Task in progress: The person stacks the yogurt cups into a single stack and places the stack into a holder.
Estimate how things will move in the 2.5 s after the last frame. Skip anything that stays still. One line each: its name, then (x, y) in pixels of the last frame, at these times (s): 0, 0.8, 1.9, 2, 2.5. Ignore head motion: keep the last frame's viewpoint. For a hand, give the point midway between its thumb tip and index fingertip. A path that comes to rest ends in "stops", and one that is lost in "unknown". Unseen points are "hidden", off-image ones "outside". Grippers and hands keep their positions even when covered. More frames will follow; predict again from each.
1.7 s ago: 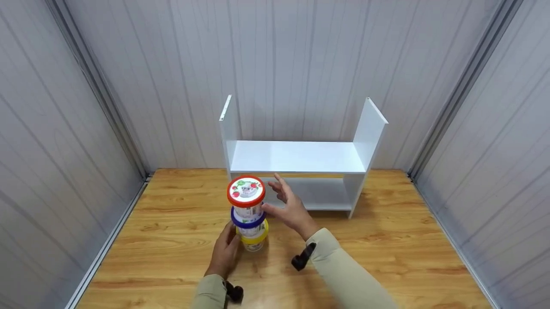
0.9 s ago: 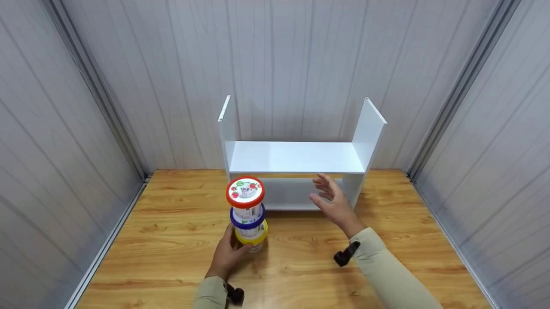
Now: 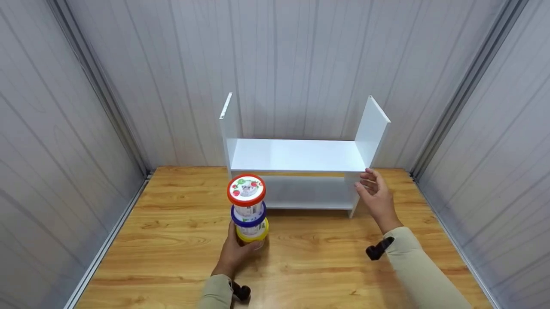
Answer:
right hand: (357, 175) (366, 169) (361, 160) stops

